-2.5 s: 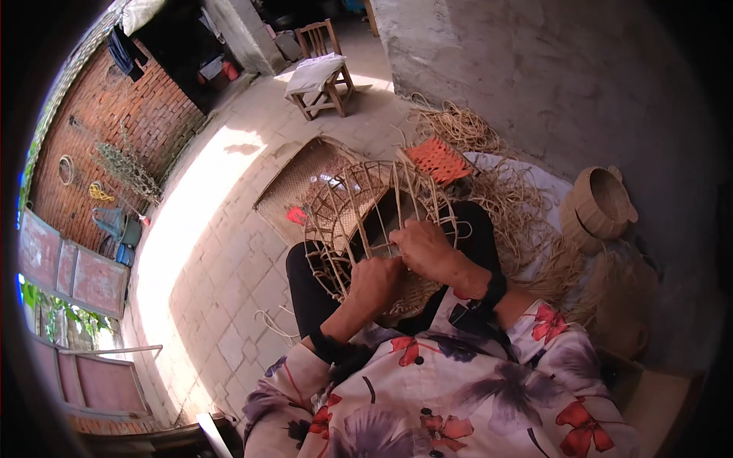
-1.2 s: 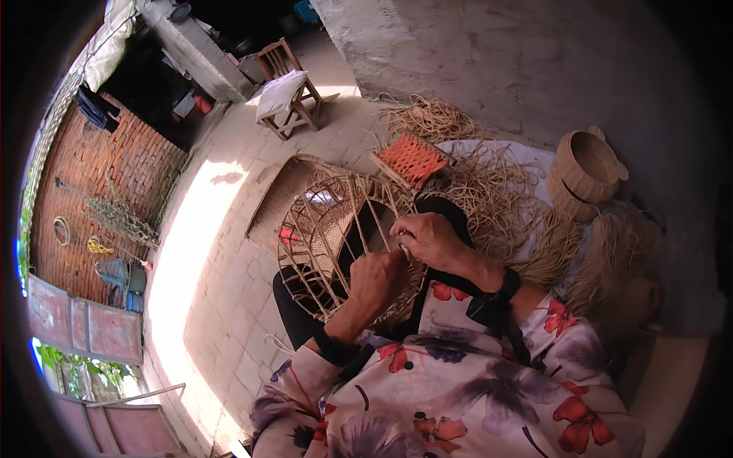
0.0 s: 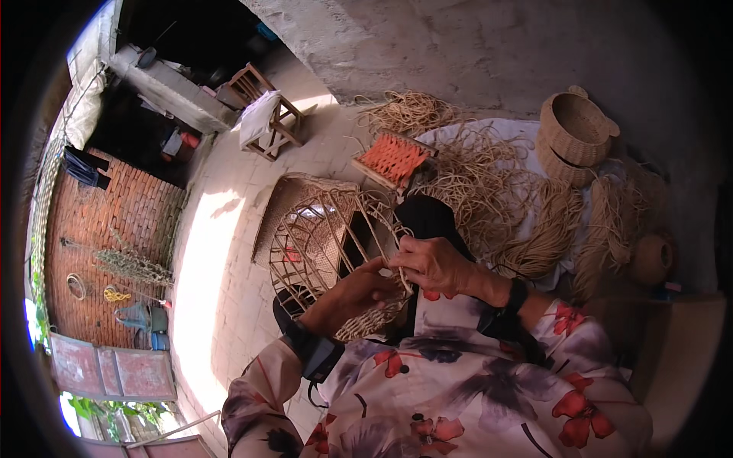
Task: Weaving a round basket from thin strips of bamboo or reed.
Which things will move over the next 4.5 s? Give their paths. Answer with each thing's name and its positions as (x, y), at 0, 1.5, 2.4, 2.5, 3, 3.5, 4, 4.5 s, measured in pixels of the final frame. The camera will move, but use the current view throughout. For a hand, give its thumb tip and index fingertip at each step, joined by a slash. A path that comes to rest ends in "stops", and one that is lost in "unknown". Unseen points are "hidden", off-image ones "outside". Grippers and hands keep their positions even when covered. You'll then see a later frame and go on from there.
left hand: (397, 282)/(400, 267) (385, 254)/(398, 228) (399, 267)/(399, 252) (395, 263)/(394, 246) (391, 260)/(395, 234) (393, 258)/(398, 234) (390, 262)/(389, 240) (374, 271)/(386, 259)
right hand: (406, 269)/(398, 265) (403, 261)/(407, 260) (394, 272)/(399, 262) (397, 269)/(401, 260) (404, 261)/(413, 258) (397, 255)/(403, 247) (413, 248)/(416, 236) (407, 266)/(397, 259)

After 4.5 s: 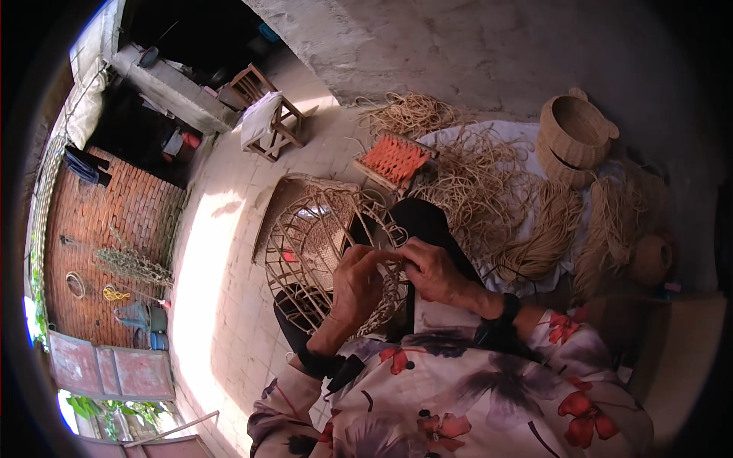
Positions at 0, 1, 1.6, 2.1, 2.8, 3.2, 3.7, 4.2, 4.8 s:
partly woven round basket frame: (337, 261) (337, 265) (338, 266) (337, 266) (332, 266) (335, 267) (330, 267) (323, 257) (314, 238)
left hand: (375, 270)/(387, 258) (370, 281)/(368, 271) (377, 265)/(377, 249) (378, 265)/(373, 255) (376, 286)/(376, 278) (381, 291)/(383, 284) (378, 226)/(382, 224) (352, 210)/(345, 207) (267, 295)/(273, 297)
right hand: (408, 266)/(397, 258) (389, 274)/(390, 270) (394, 269)/(395, 263) (394, 271)/(395, 267) (409, 262)/(395, 260) (413, 275)/(395, 276) (416, 261)/(402, 259) (451, 237)/(442, 237) (408, 232)/(403, 222)

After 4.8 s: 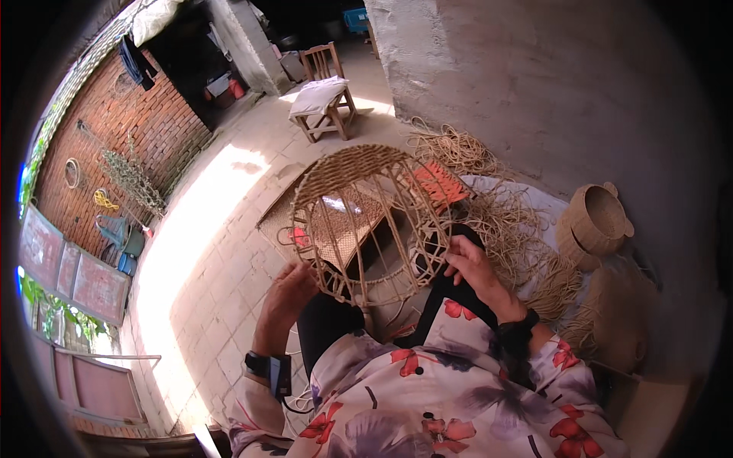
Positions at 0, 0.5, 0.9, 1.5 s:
partly woven round basket frame: (369, 224) (385, 236) (447, 171) (544, 256)
left hand: (299, 260)/(304, 264) (304, 272)/(308, 278) (325, 211)/(334, 203) (313, 268)/(313, 264)
right hand: (452, 252)/(447, 242) (458, 203)/(460, 200) (530, 134)/(533, 136) (574, 234)/(573, 245)

